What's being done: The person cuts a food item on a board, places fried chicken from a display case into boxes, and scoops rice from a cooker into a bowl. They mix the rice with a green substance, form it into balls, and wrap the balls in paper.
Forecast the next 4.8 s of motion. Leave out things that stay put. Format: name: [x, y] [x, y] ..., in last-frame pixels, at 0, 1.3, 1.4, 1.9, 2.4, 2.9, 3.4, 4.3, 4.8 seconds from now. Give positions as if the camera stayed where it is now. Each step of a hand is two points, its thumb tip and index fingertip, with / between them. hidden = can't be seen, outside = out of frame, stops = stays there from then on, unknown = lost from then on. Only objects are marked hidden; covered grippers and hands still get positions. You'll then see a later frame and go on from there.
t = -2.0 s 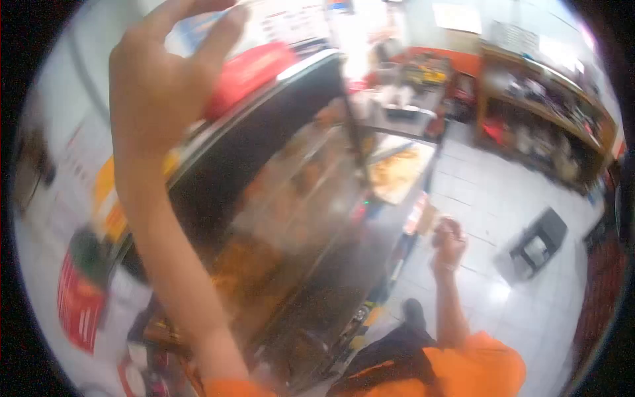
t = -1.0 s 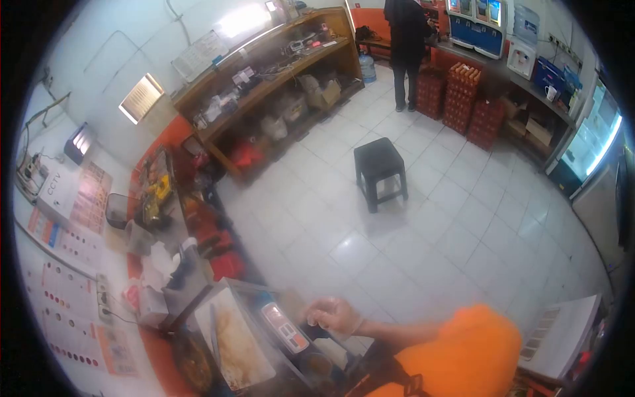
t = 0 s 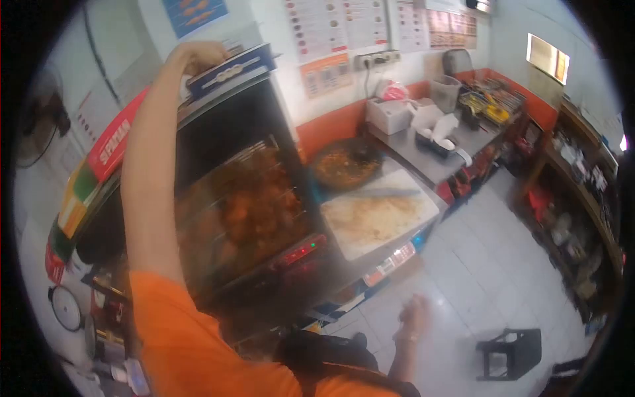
blue and white takeaway box: hidden hidden hidden hidden hidden [346, 306] [293, 340] [268, 342] [205, 361]
blue and white takeaway box: hidden hidden hidden hidden [396, 241] [386, 220] [390, 210] stops
left hand: [232, 66]/[236, 69] [224, 61]/[224, 60] [222, 52]/[217, 50] [232, 0]/outside [386, 292]/[397, 285] [322, 351]/[325, 344] [274, 375]/[276, 360] [263, 362]/[266, 350] [248, 367]/[255, 357]
right hand: [415, 300]/[415, 297] [232, 68]/[234, 47] [231, 73]/[231, 55] [296, 33]/[301, 18] [403, 286]/[414, 275] [401, 257]/[406, 256] [321, 330]/[317, 308] [256, 359]/[259, 347] [261, 360]/[241, 344]

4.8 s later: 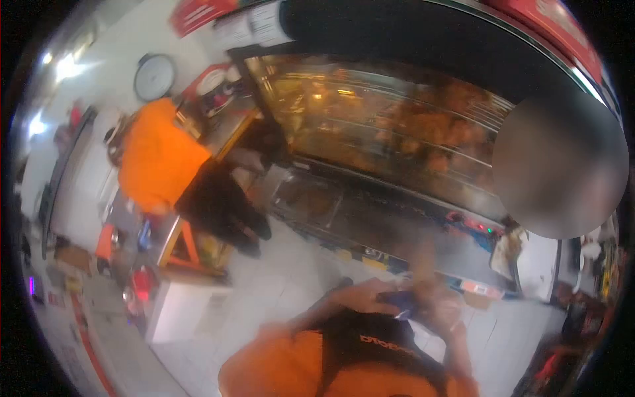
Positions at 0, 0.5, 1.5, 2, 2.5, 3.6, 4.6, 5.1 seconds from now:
blue and white takeaway box: [402, 301] [379, 256] [420, 264] [444, 245] [439, 223] [400, 226] stops
blue and white takeaway box: [539, 266] [539, 266] [539, 266] [536, 262] [522, 292] [424, 315] [401, 263] [365, 246]
left hand: [394, 311]/[401, 299] [360, 276]/[366, 255] [407, 259]/[414, 261] [416, 285]/[416, 283] [413, 255]/[425, 248] [398, 335]/[400, 331] [373, 299]/[387, 274] [328, 264]/[346, 257]
right hand: [413, 312]/[416, 285] [399, 283]/[415, 253] [408, 297]/[408, 278] [518, 287]/[523, 284] [503, 319]/[509, 321] [424, 322]/[426, 309] [414, 281]/[440, 248] [362, 299]/[349, 290]

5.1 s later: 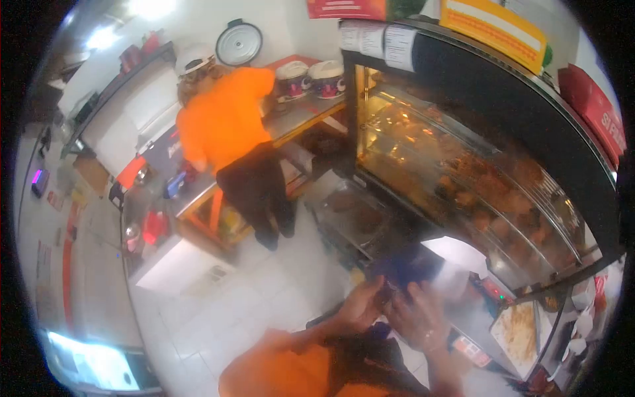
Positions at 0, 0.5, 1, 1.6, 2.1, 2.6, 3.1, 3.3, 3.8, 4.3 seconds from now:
blue and white takeaway box: [458, 263] [458, 263] [458, 263] [453, 272] [477, 294] [477, 294] [477, 294] [477, 294] [477, 294] hidden
blue and white takeaway box: [405, 273] [388, 268] [385, 257] [387, 256] [438, 254] [440, 255] [440, 255] [440, 255] [440, 255] hidden
left hand: [377, 276]/[394, 276] [378, 269]/[387, 275] [376, 259]/[383, 269] [358, 290]/[364, 290] [391, 265]/[404, 259] [359, 268]/[367, 262] [348, 274]/[349, 267] [339, 270]/[339, 264] [282, 226]/[282, 222] [222, 197]/[221, 194]
right hand: [394, 317]/[390, 305] [384, 314]/[383, 302] [373, 285]/[381, 274] [459, 303]/[472, 300] [465, 339]/[472, 339] [449, 323]/[450, 319] [402, 277]/[404, 273] [375, 230]/[381, 222] [357, 213]/[364, 195] [271, 138]/[273, 137]

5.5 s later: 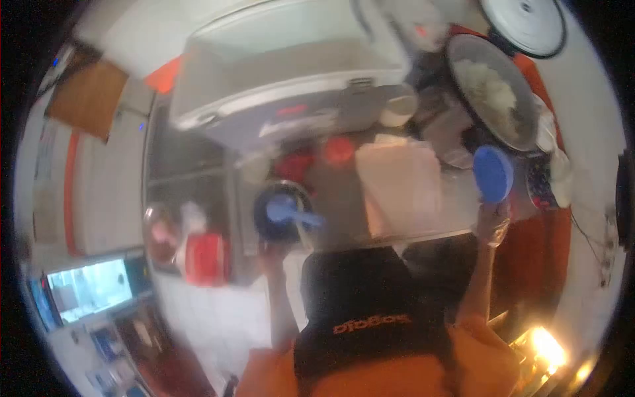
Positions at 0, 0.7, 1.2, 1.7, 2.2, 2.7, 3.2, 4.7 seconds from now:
blue round rice scoop: [493, 174] [468, 89] [447, 85] [448, 116] [473, 125] [506, 87] [482, 84] [451, 128]
blue rice paddle: [284, 209] [284, 209] [284, 209] [284, 209] [284, 209] [305, 199] [291, 208] [285, 213]
left hand: [278, 243]/[265, 233] [510, 154]/[511, 134] [510, 144]/[509, 136] [508, 145]/[510, 139] [503, 144]/[500, 133] [338, 208]/[297, 202] [307, 227]/[290, 219] [304, 234]/[287, 234]
right hand: [489, 194]/[487, 193] [491, 105]/[491, 102] [471, 115]/[471, 112] [474, 129]/[471, 126] [501, 145]/[496, 143] [516, 125]/[511, 115] [502, 110]/[500, 103] [482, 147]/[475, 140]

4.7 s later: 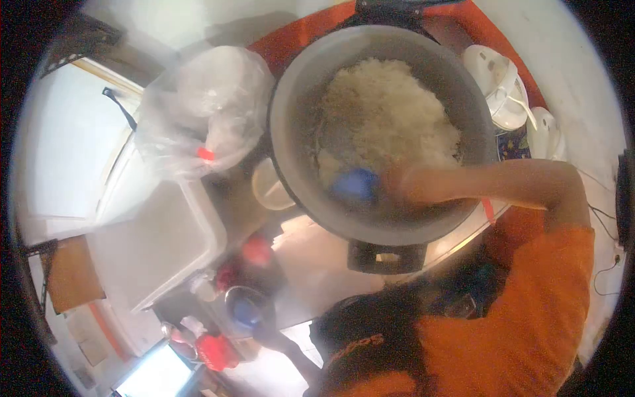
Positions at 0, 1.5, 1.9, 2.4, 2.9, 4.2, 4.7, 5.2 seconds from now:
blue round rice scoop: [355, 185] [307, 272] [327, 298] [327, 298] [327, 298] [310, 270] [349, 108] [357, 153]
left hand: [266, 324]/[253, 327] [251, 336]/[234, 322] [339, 373]/[345, 363] outside outside [291, 344]/[280, 335] [423, 247]/[421, 243] [416, 238]/[414, 228]
right hand: [406, 192]/[394, 184] [323, 293]/[328, 282] [347, 396]/[363, 394] outside outside [337, 276]/[338, 265] [372, 105]/[378, 100] [399, 162]/[402, 152]

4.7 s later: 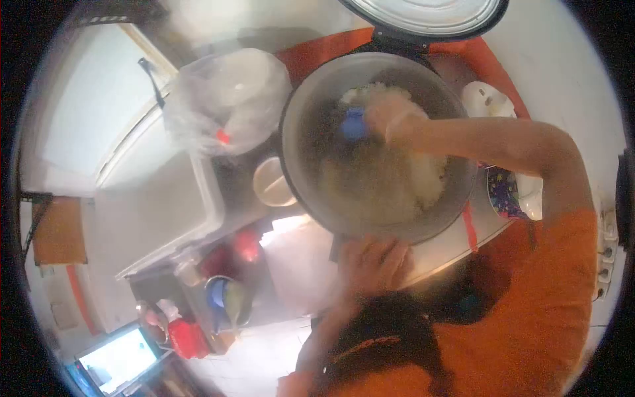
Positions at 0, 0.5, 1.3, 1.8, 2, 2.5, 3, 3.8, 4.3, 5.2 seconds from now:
blue round rice scoop: [355, 124] [359, 170] [369, 151] [270, 283] [232, 293] [280, 267] [273, 276] stops
blue rice paddle: [217, 298] [217, 298] [217, 298] [218, 299] [217, 299] [209, 304] [202, 307] stops
small round lidded jar: [188, 268] [188, 268] [188, 268] [188, 268] [188, 268] [188, 268] [191, 272] [185, 332] [225, 358] [228, 355]
left hand: [404, 254]/[403, 249] [400, 244]/[398, 235] [376, 278]/[357, 276] [230, 325]/[210, 321] [219, 324]/[213, 322] [220, 328]/[209, 319] [198, 282]/[173, 276] [188, 345]/[169, 317] [221, 381]/[220, 345] [230, 372]/[225, 331]
right hand: [376, 125]/[382, 121] [393, 180]/[397, 172] [422, 182]/[409, 173] [303, 315]/[289, 310] [248, 314]/[256, 305] [290, 294]/[297, 284] [235, 285]/[233, 273] [179, 349]/[172, 320] [220, 369]/[220, 343] [212, 367]/[206, 341]

